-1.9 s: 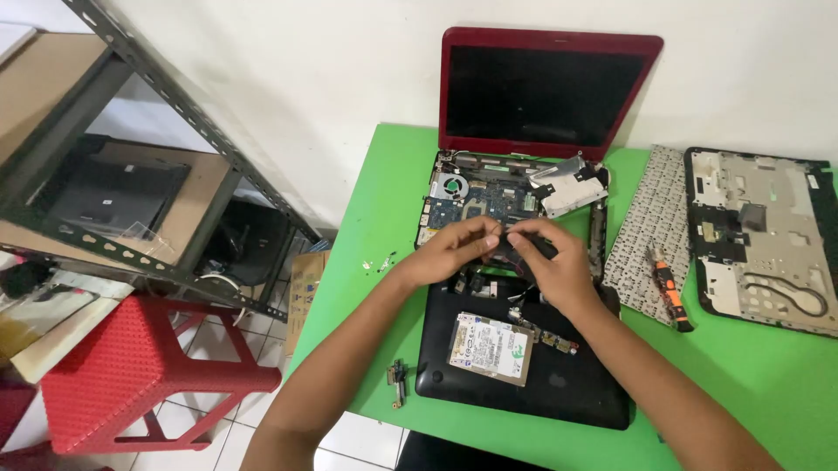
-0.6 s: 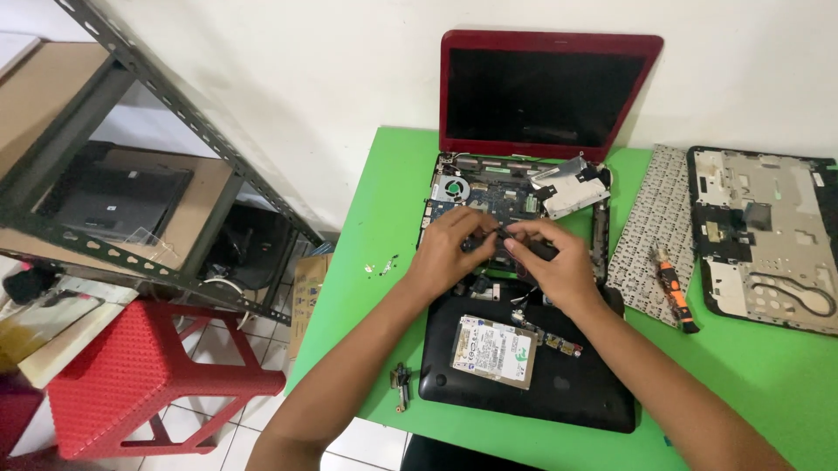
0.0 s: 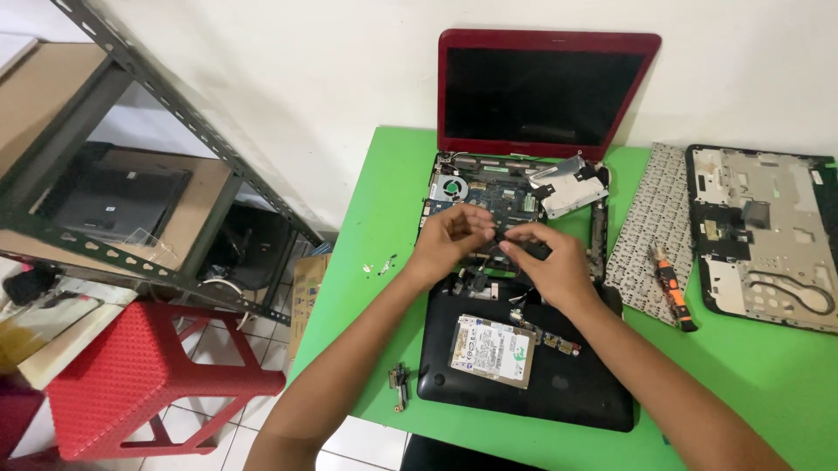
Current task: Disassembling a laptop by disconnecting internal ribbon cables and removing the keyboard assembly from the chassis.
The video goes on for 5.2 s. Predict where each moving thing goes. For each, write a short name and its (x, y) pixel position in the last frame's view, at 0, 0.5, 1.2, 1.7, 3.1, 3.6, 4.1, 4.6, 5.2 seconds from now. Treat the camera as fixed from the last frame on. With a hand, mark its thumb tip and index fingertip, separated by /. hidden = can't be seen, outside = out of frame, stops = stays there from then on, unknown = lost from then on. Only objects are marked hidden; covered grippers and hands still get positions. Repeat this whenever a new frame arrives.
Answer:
small black speaker with wire: (494, 239) (498, 243) (478, 244) (469, 242) (494, 242) (473, 241) (478, 242) (475, 241) (470, 242)
left hand: (493, 235)/(492, 217) (494, 247)/(499, 235) (492, 244)/(497, 240) (495, 247)/(494, 239) (493, 237)/(499, 235) (500, 237)/(500, 225) (498, 237)/(503, 217) (503, 234)/(502, 238) (501, 233)/(502, 223)

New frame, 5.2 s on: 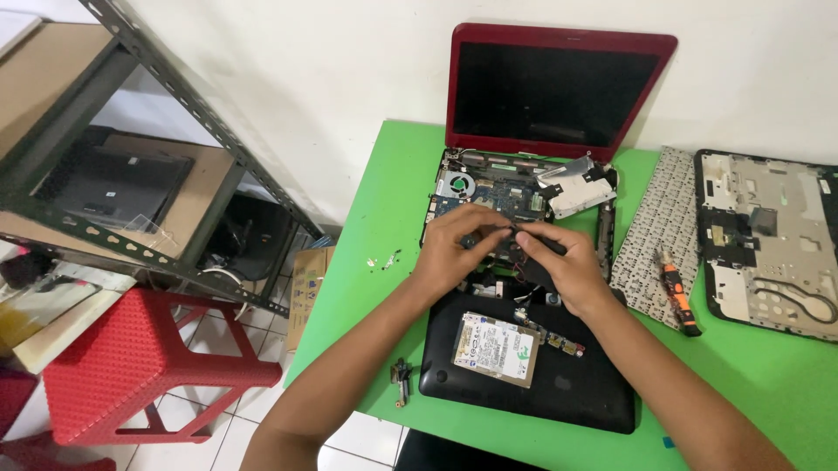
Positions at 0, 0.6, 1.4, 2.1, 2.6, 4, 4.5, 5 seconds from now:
small black speaker with wire: (475, 239) (492, 242) (516, 249) (485, 243) stops
black rectangular rubber gasket: hidden (485, 244) (401, 190) (413, 189) stops
left hand: (508, 231)/(509, 221) (522, 252)/(511, 230) (411, 178)/(411, 180) (508, 233)/(513, 220) (509, 233)/(507, 231) (514, 239)/(513, 236) (515, 241)/(518, 233) (513, 241)/(510, 227)
right hand: (517, 233)/(516, 224) (528, 225)/(530, 214) (532, 221)/(532, 212) (518, 232)/(517, 223) (518, 233)/(515, 226) (531, 231)/(523, 227) (532, 227)/(526, 220) (529, 227)/(526, 218)

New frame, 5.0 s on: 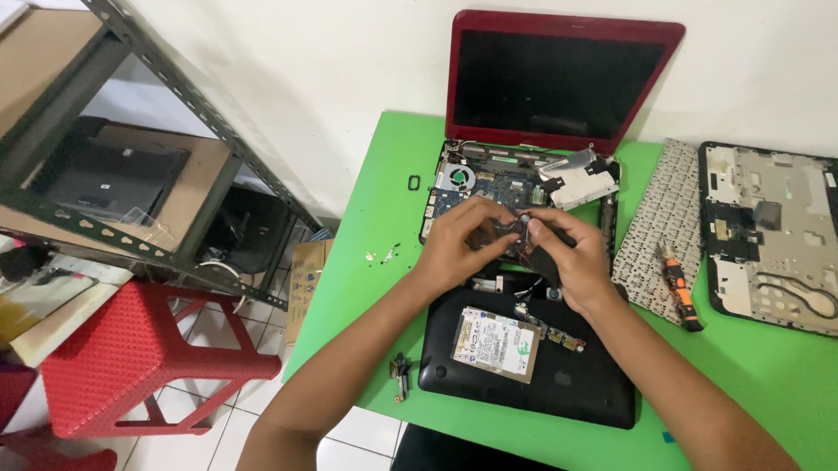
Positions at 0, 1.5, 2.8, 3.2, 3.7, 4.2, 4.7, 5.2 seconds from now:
right hand: (531, 221)/(527, 212) (535, 218)/(532, 213) (528, 220)/(528, 211) (523, 221)/(521, 208) (515, 230)/(521, 209) (516, 230)/(519, 214) (519, 231)/(528, 215) (525, 220)/(529, 205)

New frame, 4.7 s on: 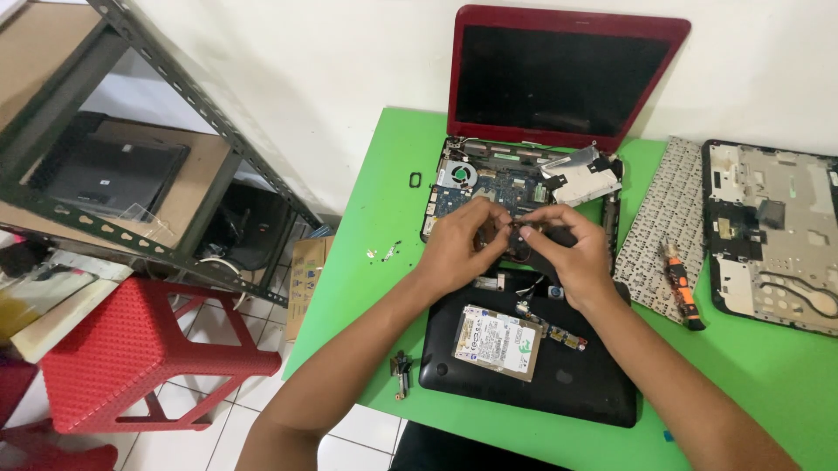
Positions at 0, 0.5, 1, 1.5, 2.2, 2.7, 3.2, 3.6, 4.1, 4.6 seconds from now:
right hand: (520, 229)/(528, 213) (526, 218)/(530, 203) (519, 224)/(526, 209) (523, 222)/(526, 205) (511, 241)/(511, 229) (512, 232)/(508, 224) (522, 226)/(515, 218) (513, 237)/(510, 225) (519, 228)/(517, 223) (518, 226)/(517, 222)

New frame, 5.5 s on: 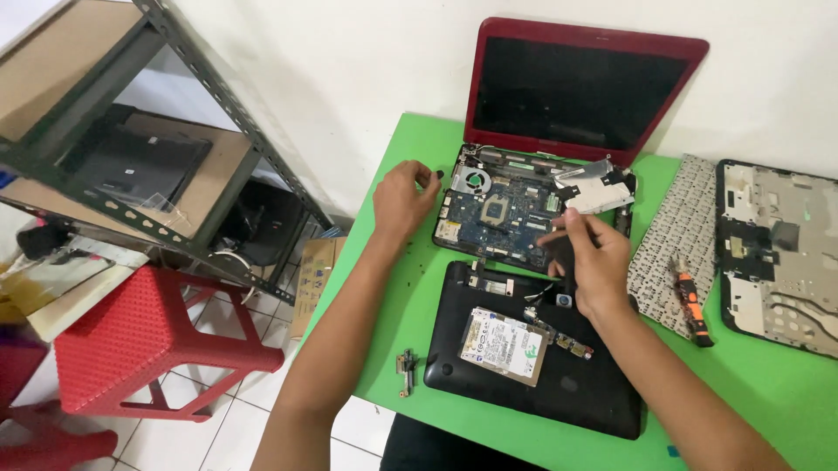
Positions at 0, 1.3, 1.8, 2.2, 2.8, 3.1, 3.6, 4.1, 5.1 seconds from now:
black cleaning cloth: (563, 254) (558, 230) (563, 236) (574, 226) (562, 231) (559, 238) (552, 242) stops
small black speaker with wire: (427, 182) (422, 198) stops
narrow circuit board with ribbon cable: (572, 345) (569, 332) (545, 271) (533, 220) (532, 227) (526, 230) (524, 229) (523, 229) (528, 221)
left hand: (435, 178)/(429, 182) (546, 312)/(531, 301) (532, 252)/(537, 243) (508, 214)/(500, 203) (529, 241)/(505, 192) (528, 246)/(518, 213) (529, 248)/(523, 230) (529, 247)/(517, 237) (531, 246)/(522, 227)
right hand: (571, 212)/(555, 225) (618, 210)/(604, 202) (580, 217)/(580, 198) (580, 217)/(593, 192) (553, 224)/(562, 198) (544, 225)/(550, 215) (534, 234)/(539, 224) (536, 229)/(540, 222) (531, 233)/(534, 224)

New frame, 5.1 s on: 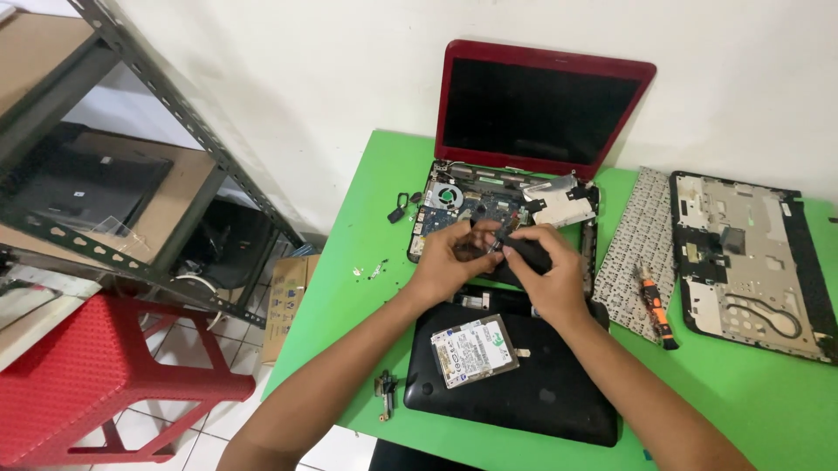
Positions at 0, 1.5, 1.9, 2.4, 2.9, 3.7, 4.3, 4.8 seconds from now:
black cleaning cloth: (528, 256) (525, 256) (529, 257) (524, 261) (523, 260) (580, 242) (628, 298) (628, 298)
narrow circuit board with ribbon cable: (503, 233) (504, 229) (508, 236) (512, 226) (510, 228) (480, 230) (481, 238) (491, 231)
left hand: (508, 258)/(497, 239) (496, 247)/(489, 230) (503, 251)/(483, 248) (501, 248)/(491, 232) (504, 250)/(495, 237) (470, 235)/(457, 202) (496, 275)/(487, 206) (505, 294)/(501, 221)
right hand: (506, 245)/(509, 236) (506, 244)/(519, 222) (510, 242)/(521, 232) (507, 246)/(518, 234) (510, 243)/(521, 233) (587, 220)/(564, 205) (615, 219)/(659, 216) (629, 226)/(638, 232)

